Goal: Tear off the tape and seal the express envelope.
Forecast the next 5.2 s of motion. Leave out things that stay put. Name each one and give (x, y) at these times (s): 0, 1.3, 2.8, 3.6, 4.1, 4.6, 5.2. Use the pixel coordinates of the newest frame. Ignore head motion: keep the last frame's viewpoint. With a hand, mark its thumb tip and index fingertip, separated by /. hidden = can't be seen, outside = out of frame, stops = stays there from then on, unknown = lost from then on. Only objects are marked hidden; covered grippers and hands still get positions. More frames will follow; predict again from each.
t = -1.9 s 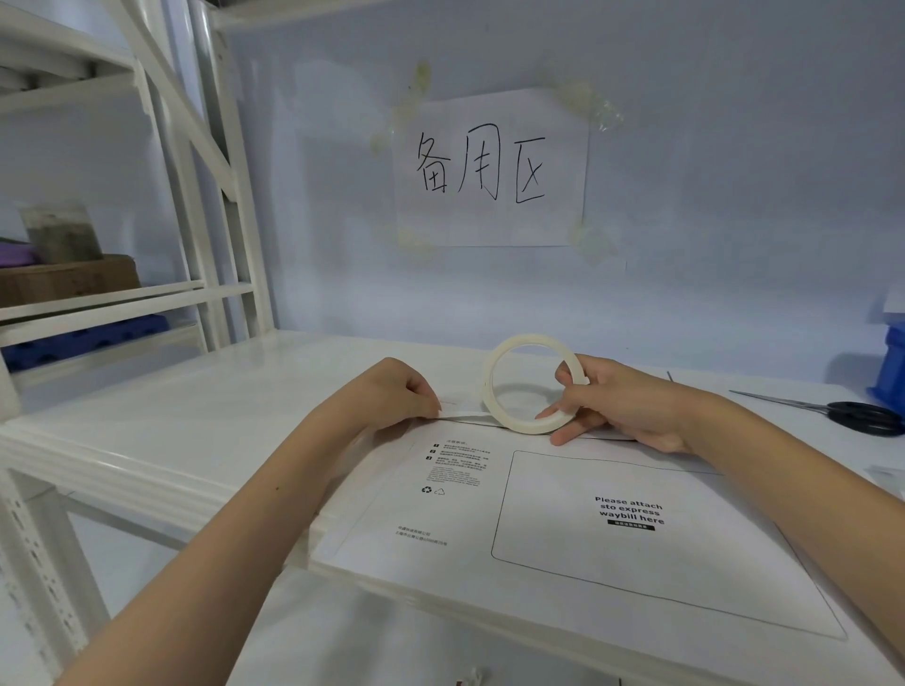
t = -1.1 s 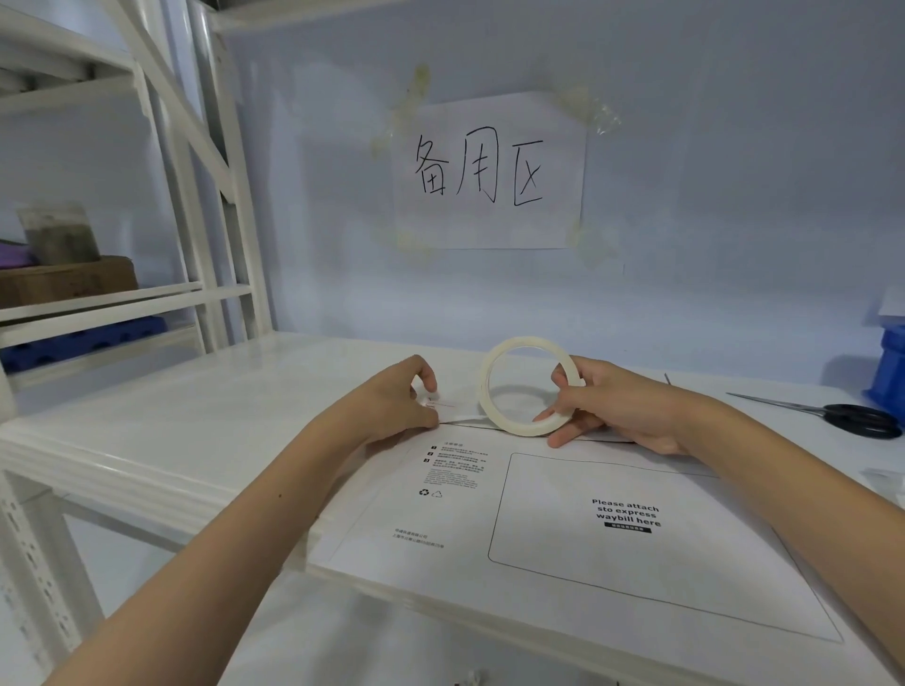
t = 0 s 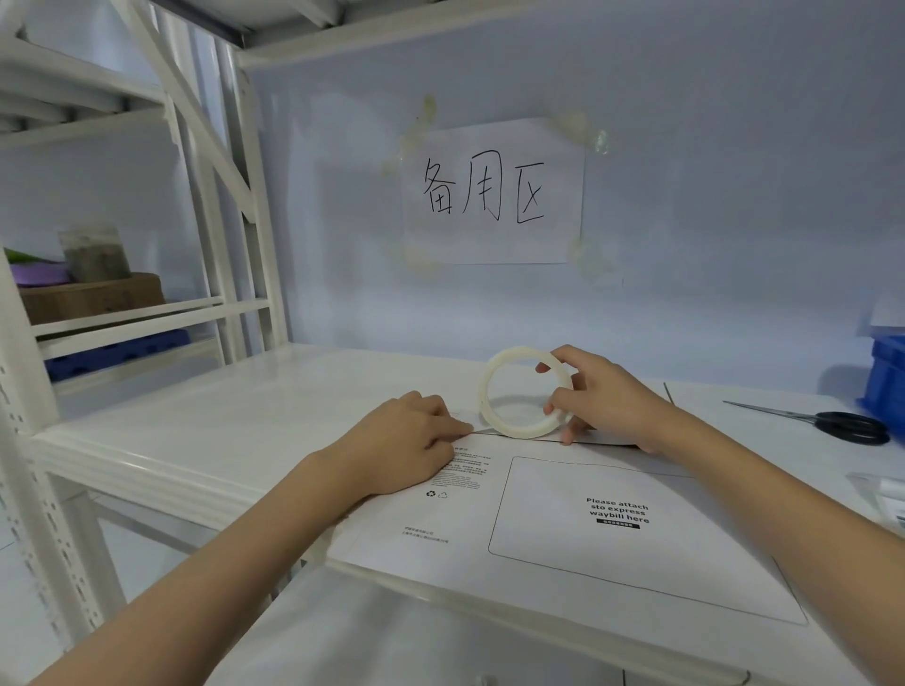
white tape roll: (525, 392) (564, 396) (590, 395) (620, 403) (624, 402) (616, 399) (661, 408)
left hand: (449, 433)/(478, 418) (506, 415)/(479, 429) (518, 424)/(482, 428) (570, 417)/(557, 411) (566, 413)/(559, 415) (570, 421)/(560, 424) (565, 430)/(560, 418)
right hand: (559, 396)/(537, 379) (591, 375)/(550, 362) (575, 340)/(582, 377) (594, 351)/(604, 386) (615, 348)/(625, 404) (607, 341)/(645, 379) (633, 354)/(676, 376)

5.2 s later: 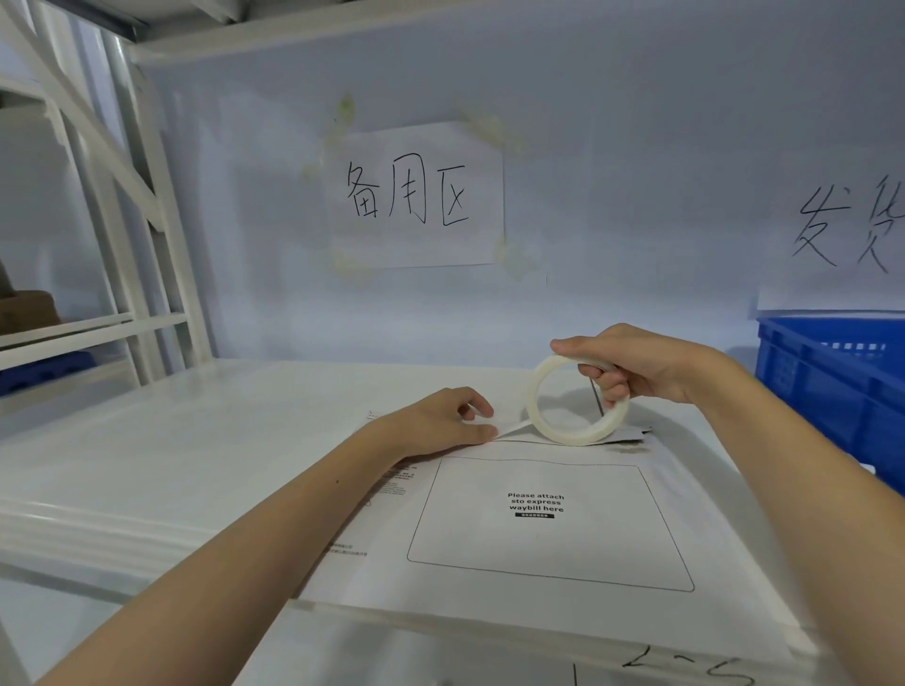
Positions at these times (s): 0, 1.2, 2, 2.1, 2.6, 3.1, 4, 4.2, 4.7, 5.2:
white tape roll: (577, 399) (525, 395) (544, 396) (553, 397) (581, 396) (577, 396) (587, 394) stops
white express envelope: (509, 515) (440, 505) (437, 504) (438, 504) (434, 503) stops
left hand: (494, 428)/(491, 415) (466, 411)/(468, 403) (474, 426)/(475, 400) (473, 426)/(476, 400) (480, 409)/(476, 398) (499, 392)/(501, 410) (519, 400)/(511, 419) (525, 406)/(503, 421) (527, 424)/(503, 402) (526, 426)/(505, 401)
right hand: (549, 348)/(589, 367) (523, 338)/(561, 382) (528, 343)/(566, 373) (534, 343)/(573, 375) (564, 344)/(602, 381) (567, 339)/(602, 377) (563, 340)/(619, 360) (562, 345)/(620, 361) (565, 346)/(605, 370) (580, 342)/(606, 367)

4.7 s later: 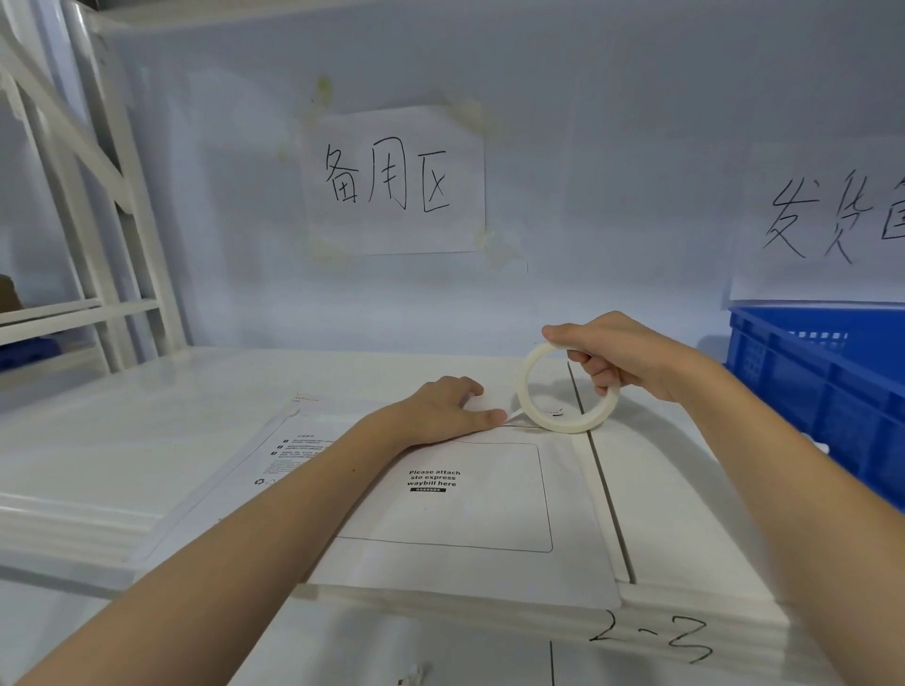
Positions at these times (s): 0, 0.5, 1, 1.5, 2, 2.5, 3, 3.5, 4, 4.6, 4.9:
white tape roll: (567, 386) (567, 383) (619, 384) (627, 384) (629, 384) (619, 384) (613, 384) (616, 384) (629, 387) stops
left hand: (504, 411)/(482, 389) (504, 412)/(484, 389) (503, 410)/(486, 389) (498, 413)/(517, 384) (532, 395)/(518, 383) (541, 414)/(525, 378) (559, 414)/(523, 385) (557, 413)/(524, 385) (556, 413)/(525, 388) (555, 405)/(525, 389) (543, 402)/(535, 389)
right hand: (542, 333)/(581, 356) (557, 329)/(583, 353) (614, 333)/(621, 350) (610, 335)/(635, 342) (610, 335)/(638, 340) (592, 340)/(626, 342) (583, 342)/(623, 342) (585, 341)/(628, 343) (600, 343)/(639, 340) (607, 340)/(649, 342) (607, 338)/(650, 341)

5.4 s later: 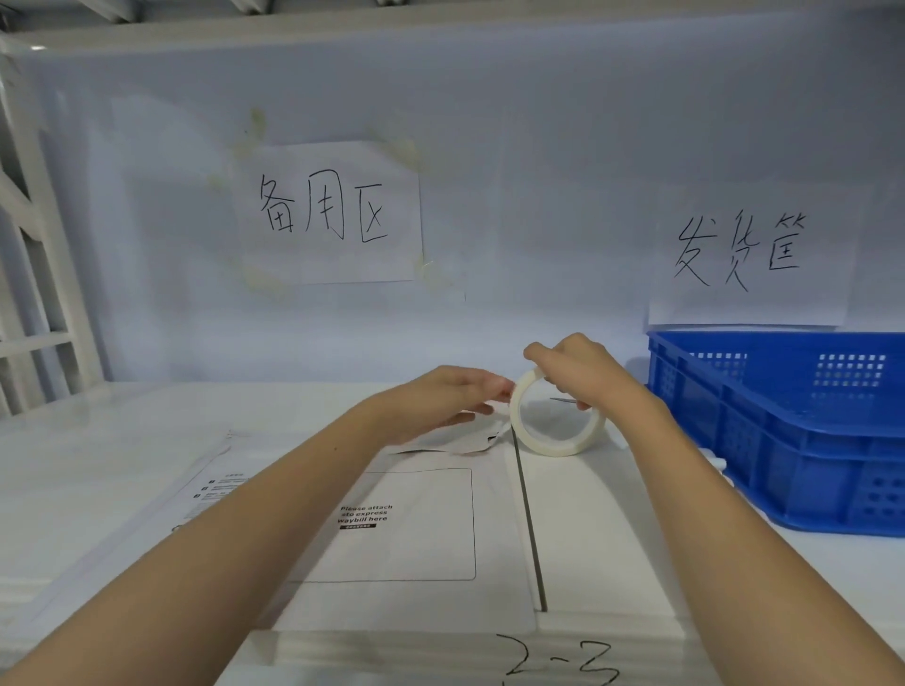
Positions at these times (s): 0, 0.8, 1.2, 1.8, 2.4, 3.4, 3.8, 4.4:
black-handled scissors: (568, 402) (615, 405) (622, 412) (621, 381) (668, 481) (517, 453) (507, 451) (524, 461)
left hand: (506, 379)/(519, 391) (535, 381)/(550, 383) (532, 381)/(546, 385) (533, 382)/(541, 395) (527, 391)/(533, 410) stops
right hand: (531, 352)/(554, 374) (642, 400)/(640, 409) (631, 406)/(646, 405) (616, 384)/(642, 389) (687, 488)/(718, 542) (513, 442)/(553, 499) (505, 444)/(542, 492) (529, 462)/(562, 510)

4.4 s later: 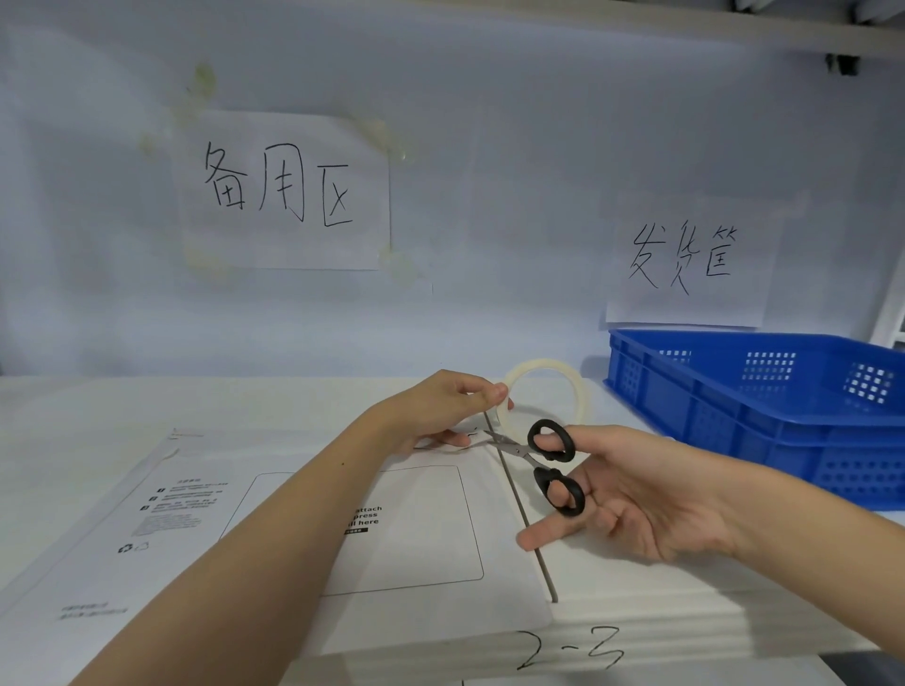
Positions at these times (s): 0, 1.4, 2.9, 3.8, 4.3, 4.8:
black-handled scissors: (529, 454) (516, 446) (516, 446) (517, 450) (647, 423) (581, 382)
right hand: (532, 454)/(568, 500) (516, 431)/(547, 486) (509, 435)/(519, 465) (508, 440)/(540, 478) (659, 412)/(688, 471) (586, 386)/(598, 401)

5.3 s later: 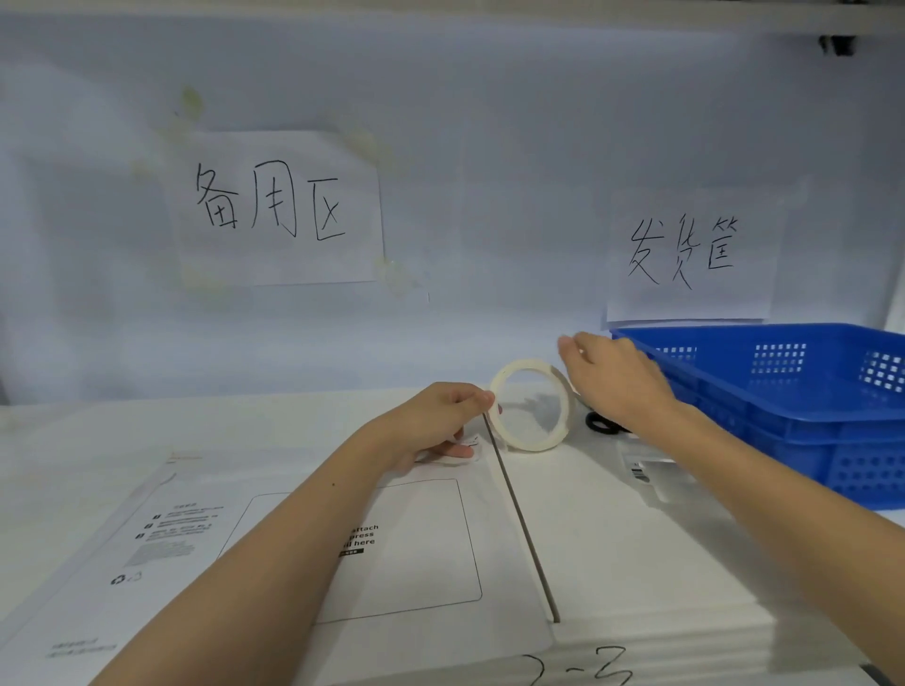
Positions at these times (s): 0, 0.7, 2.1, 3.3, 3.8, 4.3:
white tape roll: (529, 406) (513, 404) (415, 406) (392, 376) (383, 370) (401, 383)
left hand: (487, 388)/(497, 407) (479, 394)/(488, 415) (372, 398)/(391, 413) (352, 377)/(373, 389) (342, 372)/(365, 385) (359, 381)/(380, 395)
right hand: (571, 339)/(577, 372) (463, 461)/(416, 446) (485, 458)/(535, 472) (402, 470)/(368, 458) (426, 468)/(445, 471) (444, 381)/(446, 356)

